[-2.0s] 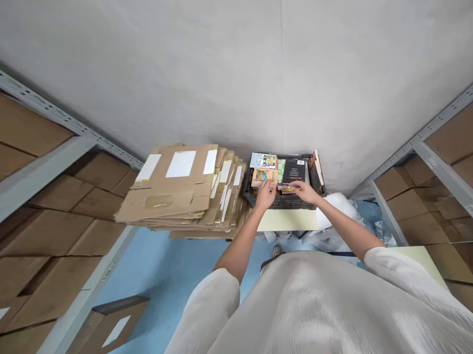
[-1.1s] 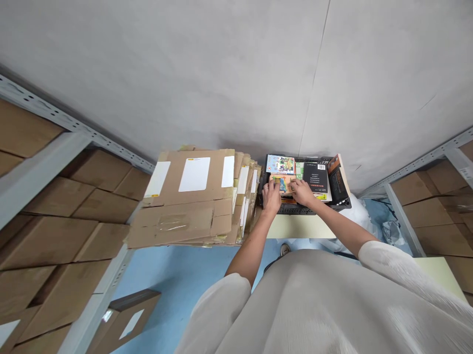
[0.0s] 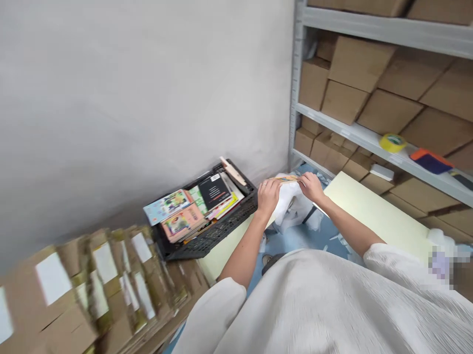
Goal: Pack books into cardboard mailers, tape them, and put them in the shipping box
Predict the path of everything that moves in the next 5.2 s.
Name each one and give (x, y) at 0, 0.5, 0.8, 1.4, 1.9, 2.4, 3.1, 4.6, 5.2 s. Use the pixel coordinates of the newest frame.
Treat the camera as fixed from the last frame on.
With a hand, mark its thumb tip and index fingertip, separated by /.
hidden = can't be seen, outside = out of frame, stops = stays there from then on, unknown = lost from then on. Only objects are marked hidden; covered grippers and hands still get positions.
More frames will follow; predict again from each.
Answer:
small orange picture book: (289, 179) (354, 199) (365, 210) (359, 205) (357, 202) (356, 201) (362, 201) (358, 203) (348, 196)
left hand: (280, 185)/(282, 183) (351, 210)/(351, 210) (352, 216)/(355, 214) (345, 214)/(351, 213) (340, 215)/(349, 213) (339, 215)/(344, 212) (356, 206)/(358, 203) (349, 212)/(352, 208) (345, 197)/(342, 192)
right hand: (298, 181)/(295, 180) (355, 202)/(355, 199) (369, 214)/(372, 211) (361, 218)/(360, 215) (354, 211)/(358, 208) (355, 207)/(355, 208) (360, 208)/(362, 209) (356, 208)/(356, 209) (350, 206)/(348, 205)

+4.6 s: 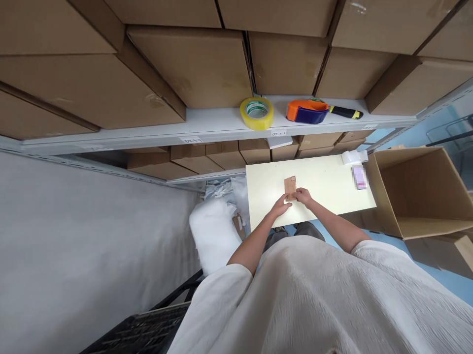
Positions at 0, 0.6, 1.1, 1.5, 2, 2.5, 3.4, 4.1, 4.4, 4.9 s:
small orange picture book: (290, 188) (278, 190) (278, 190) (271, 186) (259, 177) (257, 175) stops
black and yellow utility knife: (345, 112) (345, 112) (345, 112) (345, 112) (345, 112) (345, 112) (345, 112) (338, 112) (339, 112) (342, 165)
left hand: (290, 204)/(289, 193) (276, 194)/(270, 188) (277, 214)/(278, 202) (272, 213)/(272, 198) (263, 202)/(259, 188) (261, 201)/(257, 186) (287, 193)/(288, 181) (304, 192)/(303, 184) (310, 190)/(308, 182) (318, 187)/(316, 180)
right hand: (293, 194)/(293, 193) (286, 197)/(284, 197) (289, 208)/(282, 203) (286, 209)/(277, 199) (273, 199)/(265, 190) (272, 199)/(262, 188) (311, 190)/(304, 182) (345, 117)/(343, 113) (346, 120)/(344, 114) (348, 170)/(347, 167)

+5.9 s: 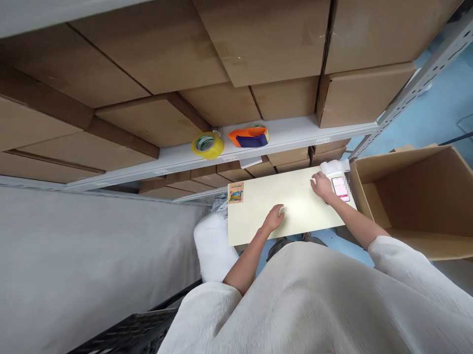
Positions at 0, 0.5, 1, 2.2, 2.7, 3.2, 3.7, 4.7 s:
black and yellow utility knife: (316, 185) (324, 194) stops
orange and blue tape dispenser: (248, 138) (247, 138) (252, 143) (315, 201) stops
left hand: (282, 212)/(284, 205) (268, 210)/(272, 203) (260, 212)/(264, 206) (280, 223)/(284, 217) (282, 218)/(285, 212) (268, 229)/(270, 221) (236, 258)/(237, 249) (207, 264)/(204, 258)
right hand: (312, 180)/(312, 178) (257, 146)/(254, 134) (259, 154)/(257, 148) (314, 209)/(314, 206) (312, 206)/(313, 203) (283, 211)/(285, 211) (245, 236)/(248, 235) (208, 237)/(208, 239)

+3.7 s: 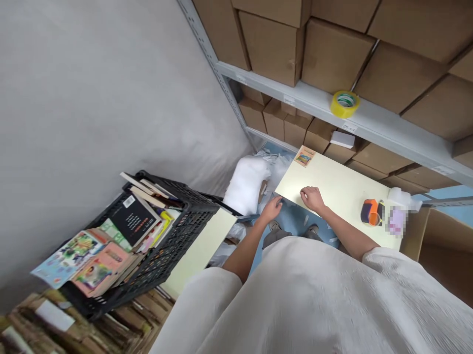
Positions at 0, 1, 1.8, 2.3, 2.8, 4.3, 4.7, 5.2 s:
translucent white foam wrap sheet: hidden hidden (254, 181) (252, 180) (258, 171) (316, 194) (316, 193) (309, 189)
left hand: (281, 203)/(284, 198) (248, 191)/(247, 184) (254, 188)/(253, 185) (254, 188)/(253, 184) (256, 181)/(256, 175) (308, 201)/(311, 193) (303, 193)/(307, 188) (296, 186)/(302, 181)
right hand: (302, 192)/(301, 194) (259, 173)/(257, 174) (255, 181)/(254, 179) (250, 175)/(247, 174) (263, 160)/(261, 157) (329, 205)/(329, 197) (327, 205)/(327, 200) (314, 180)/(314, 177)

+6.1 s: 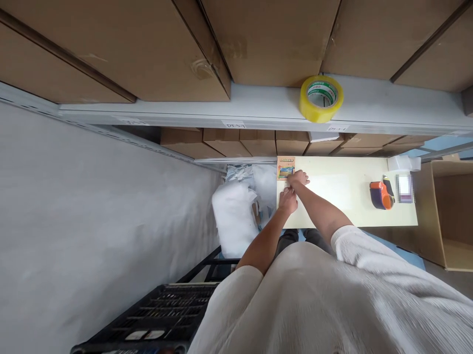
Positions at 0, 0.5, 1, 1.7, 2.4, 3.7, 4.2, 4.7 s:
small orange picture book: (286, 168) (281, 160) (333, 189) (329, 191) (327, 187) (318, 187) (312, 189) (321, 191)
translucent white foam wrap sheet: (315, 193) (315, 193) (315, 193) (327, 193) (321, 187) (310, 185) (307, 188) (315, 190)
left hand: (295, 200)/(297, 191) (295, 202)/(298, 186) (307, 198)/(309, 188) (322, 209)/(324, 196) (320, 208)/(324, 195) (315, 192)/(315, 192) (304, 194)/(302, 189) (316, 202)/(314, 192)
right hand: (290, 175)/(296, 174) (291, 165)/(289, 164) (337, 193)/(336, 195) (343, 195)/(347, 192) (329, 199)/(326, 193) (324, 189)/(319, 194) (322, 197)/(319, 193) (329, 198)/(327, 193)

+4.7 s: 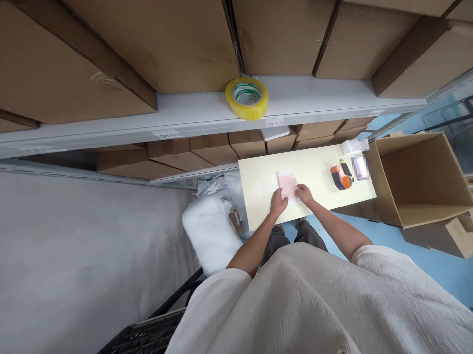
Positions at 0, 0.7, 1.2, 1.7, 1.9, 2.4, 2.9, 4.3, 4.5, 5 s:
small orange picture book: (287, 186) (300, 183) stops
black and yellow utility knife: (347, 170) (347, 170) (344, 168) (344, 161) (346, 154) (318, 180) (291, 190) (285, 211) (286, 214) (295, 195)
translucent white foam wrap sheet: (286, 187) (299, 183) (303, 184) (304, 183) (303, 183) (300, 187) (289, 191) stops
left hand: (285, 198)/(283, 188) (296, 196)/(294, 188) (301, 205)/(298, 194) (301, 205)/(300, 197) (301, 203)/(300, 195) (285, 206)/(286, 199) (267, 213)/(268, 206) (263, 217)/(265, 204) stops

